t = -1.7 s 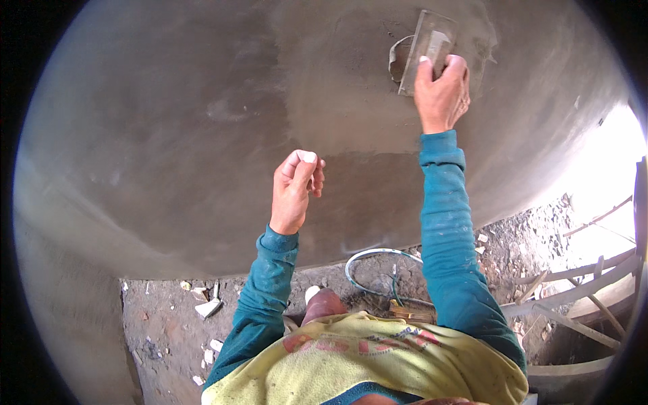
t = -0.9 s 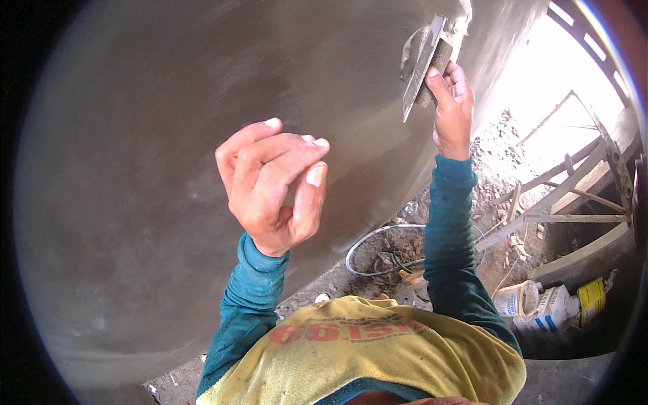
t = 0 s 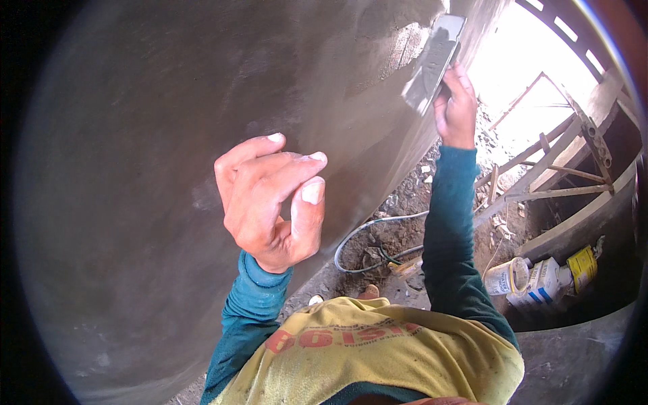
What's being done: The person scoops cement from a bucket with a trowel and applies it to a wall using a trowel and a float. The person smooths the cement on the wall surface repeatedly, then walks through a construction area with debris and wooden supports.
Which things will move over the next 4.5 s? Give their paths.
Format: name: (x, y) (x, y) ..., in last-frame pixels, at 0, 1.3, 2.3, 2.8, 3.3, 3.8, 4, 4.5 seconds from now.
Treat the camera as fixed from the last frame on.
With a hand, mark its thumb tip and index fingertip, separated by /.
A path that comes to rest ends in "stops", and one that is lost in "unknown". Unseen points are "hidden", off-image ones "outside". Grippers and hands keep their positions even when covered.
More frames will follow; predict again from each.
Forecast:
rectangular metal plastering trowel with wooden handle: (434, 63) (365, 57) (375, 32) (320, 71) (326, 65) (341, 63) (328, 48) (342, 28)
left hand: (310, 177)/(317, 160) (289, 155)/(298, 141) (293, 130)/(288, 92) (242, 160)/(207, 113) (262, 140)/(266, 105) (259, 114)/(263, 65) (250, 117)/(247, 67) (257, 120)/(258, 78)
right hand: (440, 69)/(437, 55) (386, 69)/(381, 44) (375, 35)/(382, 31) (336, 75)/(333, 64) (347, 74)/(339, 58) (347, 87)/(355, 71) (333, 75)/(346, 57) (339, 45)/(355, 37)

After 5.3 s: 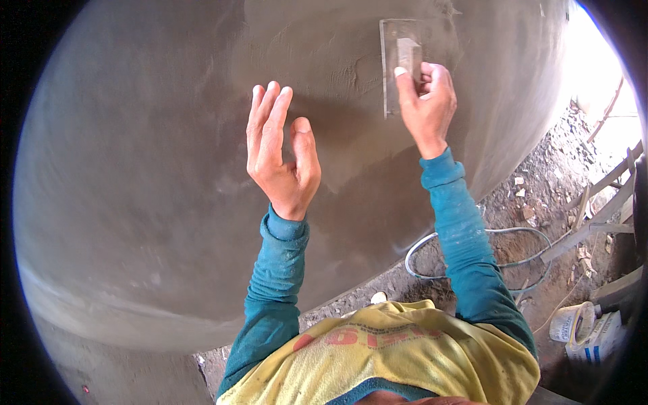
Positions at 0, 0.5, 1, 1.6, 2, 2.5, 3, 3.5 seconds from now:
rectangular metal plastering trowel with wooden handle: (404, 64) (454, 52) (388, 32) (359, 160) (359, 147) (398, 93) (297, 148) (371, 88)
left hand: (294, 123)/(289, 90) (291, 125)/(283, 92) (284, 125)/(274, 91) (252, 151)/(252, 124) (259, 158)/(263, 136) (271, 156)/(275, 135) (231, 175)/(225, 151) (250, 170)/(247, 148)
right hand: (401, 71)/(420, 66) (447, 53)/(464, 57) (394, 43)/(404, 27) (381, 155)/(364, 144) (381, 145)/(364, 138) (396, 102)/(411, 94) (316, 157)/(323, 140) (367, 98)/(384, 85)

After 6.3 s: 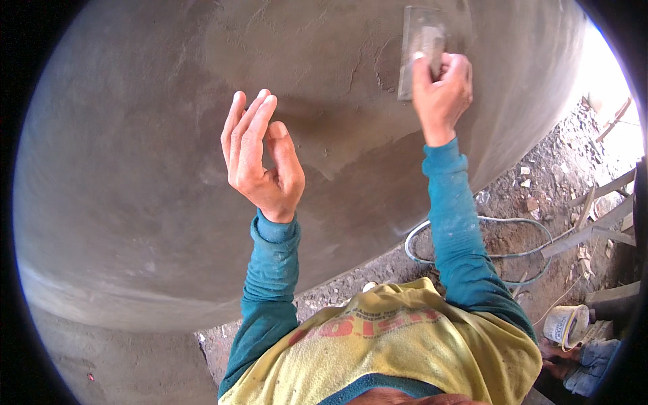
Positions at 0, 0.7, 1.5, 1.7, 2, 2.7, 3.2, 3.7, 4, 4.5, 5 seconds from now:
rectangular metal plastering trowel with wooden handle: (423, 51) (466, 51) outside outside outside (437, 14) (286, 62) (322, 62) (369, 22) (254, 101) (371, 121)
left hand: (274, 123)/(274, 98) (276, 123)/(277, 101) (280, 125)/(288, 98) (279, 125)/(287, 98) (273, 131)/(279, 102) (276, 129)/(280, 99) (255, 139)/(252, 111) (243, 146)/(238, 116) (244, 143)/(240, 113) (217, 160)/(201, 134) (228, 161)/(219, 137)
right hand: (417, 58)/(439, 58) (459, 54)/(475, 60) outside outside (418, 6)/outside (435, 14)/(452, 11) (310, 65)/(317, 39) (363, 61)/(334, 55) (385, 45)/(392, 25) (284, 106)/(280, 81) (396, 126)/(376, 115)

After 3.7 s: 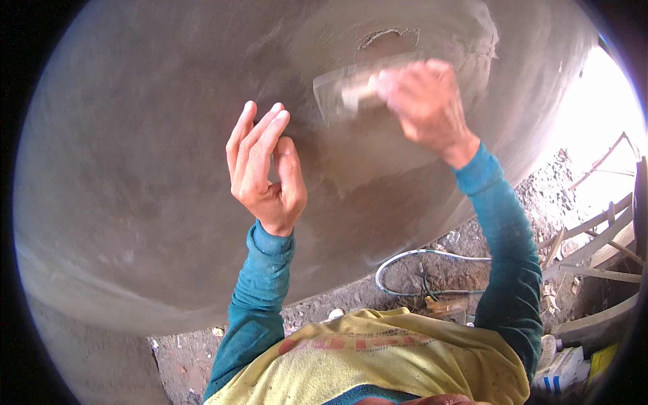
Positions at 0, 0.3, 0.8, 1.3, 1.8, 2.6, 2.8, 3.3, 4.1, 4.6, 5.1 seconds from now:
rectangular metal plastering trowel with wooden handle: (364, 89) (411, 65) (302, 106) (388, 151) (378, 135) (380, 110) (427, 98) (412, 112) (430, 114) (380, 162) (393, 174)
left hand: (277, 146)/(287, 115) (282, 143)/(293, 112) (252, 152)/(251, 120) (264, 157)/(265, 129) (269, 153)/(275, 130) (274, 150)/(282, 126) (271, 151)/(279, 127) (286, 143)/(296, 124) (281, 146)/(290, 124) (263, 154)/(271, 126) (277, 153)/(287, 127)
right hand: (398, 97)/(379, 85) (419, 88)/(429, 73) (330, 119)/(332, 95) (408, 159)/(395, 146) (397, 149)/(381, 138) (375, 122)/(398, 119) (417, 107)/(438, 108) (409, 119)/(427, 121) (427, 118)/(435, 112) (390, 176)/(393, 157) (409, 179)/(400, 167)

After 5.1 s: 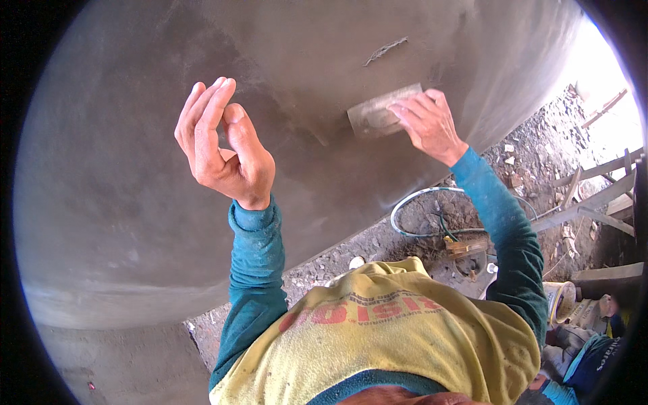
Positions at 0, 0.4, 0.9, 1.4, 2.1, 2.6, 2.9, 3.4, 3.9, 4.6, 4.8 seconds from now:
rectangular metal plastering trowel with wooden handle: (386, 111) (425, 47) (373, 108) (473, 42) (407, 72) (451, 59) (383, 77) (339, 128) (365, 60) (420, 33) (369, 41)
left hand: (234, 116)/(235, 86) (229, 116)/(232, 89) (219, 121)/(220, 92) (231, 116)/(235, 86) (232, 104)/(236, 78) (222, 114)/(226, 87) (209, 128)/(206, 102) (174, 165)/(166, 139) (212, 144)/(208, 117) (240, 158)/(236, 137) (217, 172)/(212, 153)
right hand: (406, 115)/(393, 103) (423, 56)/(433, 48) (386, 121)/(388, 103) (479, 44)/(477, 35) (414, 82)/(425, 69) (453, 60)/(453, 50) (384, 88)/(394, 75) (355, 140)/(346, 117) (392, 71)/(369, 56) (420, 37)/(429, 30) (373, 54)/(388, 40)

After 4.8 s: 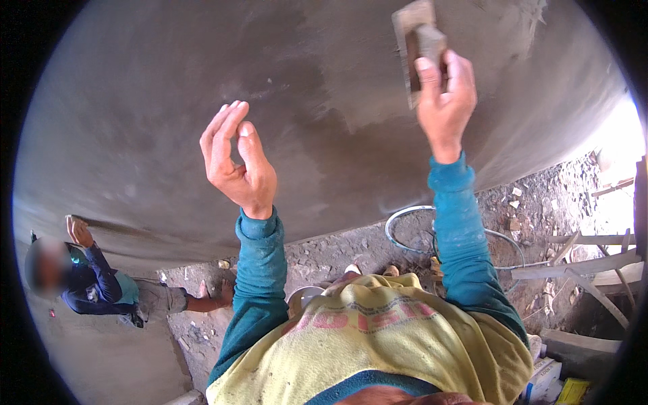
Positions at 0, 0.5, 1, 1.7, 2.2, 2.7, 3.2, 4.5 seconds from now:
rectangular metal plastering trowel with wooden handle: (420, 49) (356, 137) (415, 46) (458, 34) (353, 54) (457, 60) (418, 73) (446, 10)
left hand: (244, 125)/(245, 105) (237, 125)/(239, 106) (265, 113)/(270, 91) (289, 109)/(292, 86) (265, 113)/(267, 92) (273, 110)/(273, 86) (281, 106)/(283, 81) (289, 109)/(293, 88)
right hand: (420, 61)/(437, 53) (371, 147)/(367, 126) (443, 57)/(419, 40) (458, 41)/(473, 34) (370, 80)/(381, 58) (470, 63)/(458, 46) (444, 82)/(425, 63) (445, 12)/(474, 18)

